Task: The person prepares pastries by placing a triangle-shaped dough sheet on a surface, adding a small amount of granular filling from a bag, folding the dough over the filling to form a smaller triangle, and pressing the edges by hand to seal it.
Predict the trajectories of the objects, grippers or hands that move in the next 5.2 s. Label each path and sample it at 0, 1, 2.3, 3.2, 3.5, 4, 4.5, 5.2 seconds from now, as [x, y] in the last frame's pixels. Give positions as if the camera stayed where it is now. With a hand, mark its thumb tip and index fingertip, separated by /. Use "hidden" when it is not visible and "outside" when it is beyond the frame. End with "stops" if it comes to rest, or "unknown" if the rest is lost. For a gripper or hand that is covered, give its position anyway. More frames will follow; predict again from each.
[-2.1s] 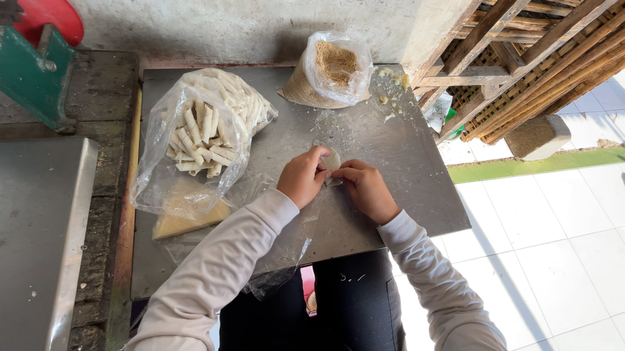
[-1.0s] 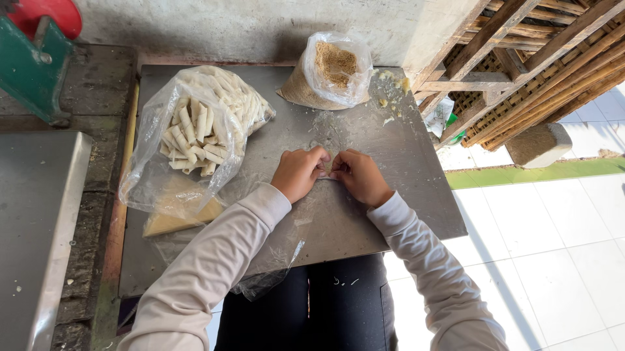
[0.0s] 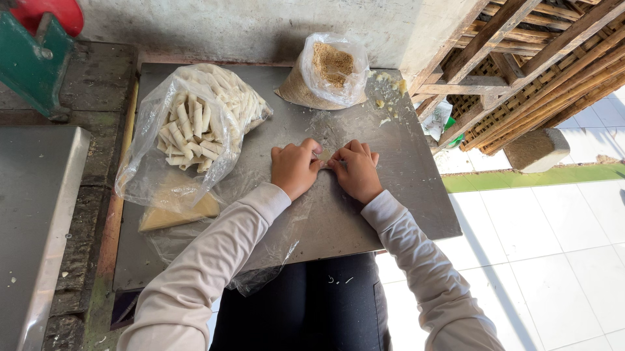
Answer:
small rolled pastry: [324, 164] [326, 160] [235, 167] hidden hidden hidden hidden hidden
clear plastic bag of dough sheets: [213, 220] [213, 220] [213, 220] [204, 249] [220, 259] [219, 263] [216, 267] [215, 261]
left hand: [322, 162]/[319, 152] [322, 160]/[324, 153] [235, 178]/[213, 166] [266, 262]/[260, 251] [277, 272]/[273, 262] [208, 299]/[188, 288] [201, 304]/[182, 294] [199, 298]/[181, 288]
right hand: [330, 165]/[333, 163] [330, 164]/[332, 158] [334, 123]/[335, 128] [326, 126]/[329, 129] [335, 201]/[332, 203] [243, 247]/[225, 244] [220, 247]/[216, 232] [218, 246]/[209, 227]

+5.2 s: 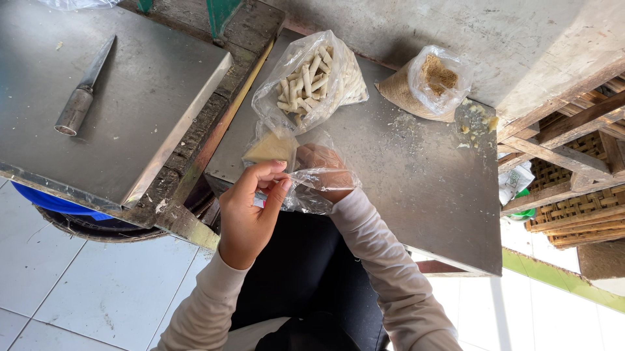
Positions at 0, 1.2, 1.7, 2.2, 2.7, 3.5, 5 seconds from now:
clear plastic bag of dough sheets: [301, 169] [314, 185] [336, 198] stops
stack of triangular dough sheets: hidden [460, 215] [413, 172] [393, 143] [392, 149] [373, 124] [377, 130]
left hand: [287, 179]/[281, 164] [340, 222]/[346, 199] [411, 146]/[418, 159] [379, 120]/[407, 142] [388, 152]/[398, 146] [362, 122]/[369, 116] [367, 130]/[373, 121]
right hand: [293, 175]/[294, 158] [491, 216]/[486, 201] [422, 162]/[413, 155] [392, 156]/[396, 139] [396, 153]/[399, 141] [414, 150]/[412, 144] [411, 159]/[410, 155]

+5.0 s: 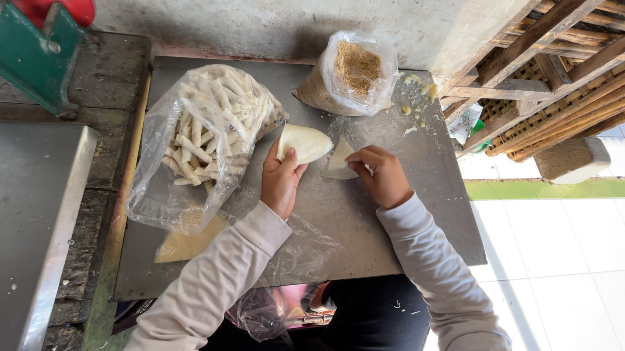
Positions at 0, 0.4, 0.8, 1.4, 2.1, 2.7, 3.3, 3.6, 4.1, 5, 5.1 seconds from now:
stack of triangular dough sheets: [304, 143] [305, 144] [314, 150] [324, 159] [310, 147] [321, 155] [331, 164] [329, 162] [309, 143] [322, 152] [332, 160]
thin triangular dough sheet: hidden hidden hidden [359, 139] [343, 164] [341, 184] [341, 184] [341, 184] hidden hidden hidden
thin triangular dough sheet: hidden hidden hidden hidden hidden hidden hidden [354, 140] [346, 167] [339, 189] [339, 189]
left hand: [292, 149]/[296, 133] [294, 150]/[297, 133] [302, 155]/[307, 139] [318, 167]/[322, 146] [304, 158]/[301, 135] [318, 174]/[321, 141] [328, 183]/[333, 152] [324, 176]/[327, 147] [306, 160]/[300, 131] [319, 166]/[316, 138] [327, 174]/[326, 145]
right hand: [353, 165]/[350, 161] [346, 180]/[342, 175] [340, 179]/[345, 164] [372, 145]/[370, 138] [347, 187]/[341, 182] [340, 183]/[349, 167] [336, 184]/[333, 172] [370, 148]/[369, 144] [355, 186]/[348, 182] [348, 210]/[344, 196] [349, 200]/[355, 180]

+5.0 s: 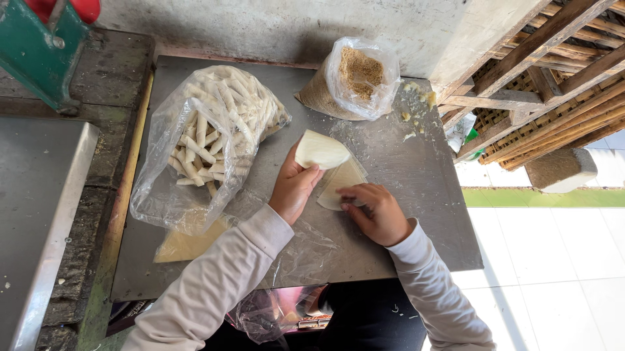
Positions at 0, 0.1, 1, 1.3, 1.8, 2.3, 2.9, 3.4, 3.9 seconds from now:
stack of triangular dough sheets: [320, 151] [330, 159] [307, 144] [310, 145] [316, 150] [339, 174] [346, 180] stops
left hand: [317, 165]/[314, 137] [324, 173]/[324, 144] [302, 152]/[296, 129] [304, 154]/[298, 130] [309, 158]/[304, 133] [335, 195]/[339, 156] [345, 203]/[349, 165] [344, 203]/[348, 166] [349, 197]/[352, 171]
right hand: [345, 209]/[341, 195] [347, 200]/[353, 179] [360, 187]/[353, 182] [356, 199]/[348, 194] [350, 205]/[345, 201] [346, 202]/[356, 181] [347, 203]/[350, 187] [354, 194]/[353, 183] [353, 199]/[354, 191]

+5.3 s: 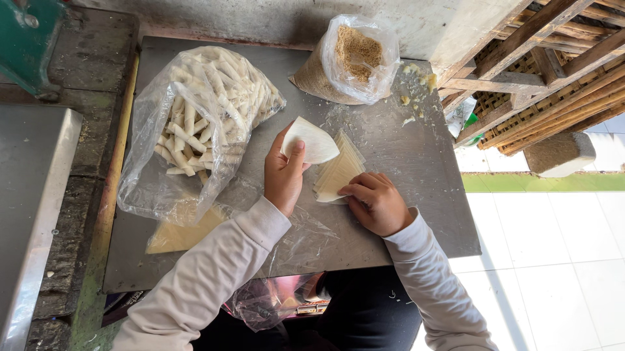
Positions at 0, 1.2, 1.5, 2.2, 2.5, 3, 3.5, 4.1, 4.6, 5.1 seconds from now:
stack of triangular dough sheets: [310, 142] [347, 171] [347, 172] hidden hidden hidden hidden hidden hidden hidden
thin triangular dough sheet: [338, 177] [348, 198] hidden hidden hidden hidden hidden hidden hidden hidden
thin triangular dough sheet: hidden hidden hidden [372, 161] [339, 186] [339, 186] [336, 190] hidden hidden hidden
thin triangular dough sheet: hidden hidden hidden [333, 162] [311, 144] [314, 149] [322, 153] [365, 176] [361, 159] [370, 156]
left hand: [302, 142]/[302, 124] [343, 183]/[345, 155] [342, 185]/[349, 157] [330, 169]/[332, 148] [302, 140]/[307, 135] [319, 151]/[314, 142] [327, 156]/[323, 147] [348, 186]/[343, 173] [340, 193]/[340, 168] [340, 194]/[342, 169]
right hand: [351, 200]/[342, 193] [363, 177]/[358, 167] [346, 201]/[365, 169] [385, 161]/[382, 154] [359, 189]/[350, 183] [352, 209]/[341, 200] [338, 218]/[344, 200] [374, 172]/[364, 167] [360, 180]/[359, 165] [363, 185]/[359, 172]

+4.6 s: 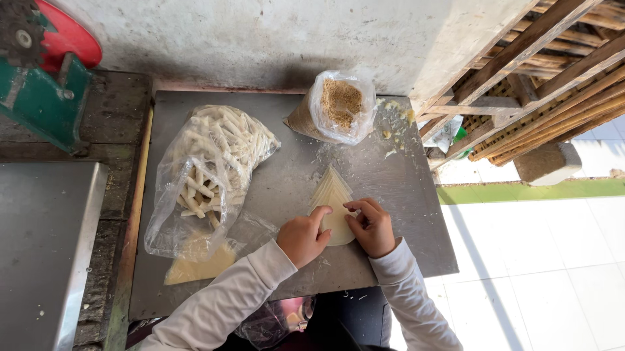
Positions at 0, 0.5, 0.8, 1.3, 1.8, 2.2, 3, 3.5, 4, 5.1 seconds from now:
left hand: [330, 232]/[329, 209] [330, 232]/[331, 210] [331, 233]/[330, 212] [332, 225]/[332, 196] [332, 227]/[323, 193] [339, 227]/[318, 192] stops
right hand: [348, 218]/[346, 205] [351, 222]/[346, 211] [387, 183]/[382, 172] [402, 121]/[384, 103] [407, 124]/[388, 111] [367, 212]/[339, 207] [356, 216]/[334, 215] [353, 205]/[331, 203] [360, 183]/[328, 183] [373, 189]/[349, 177]

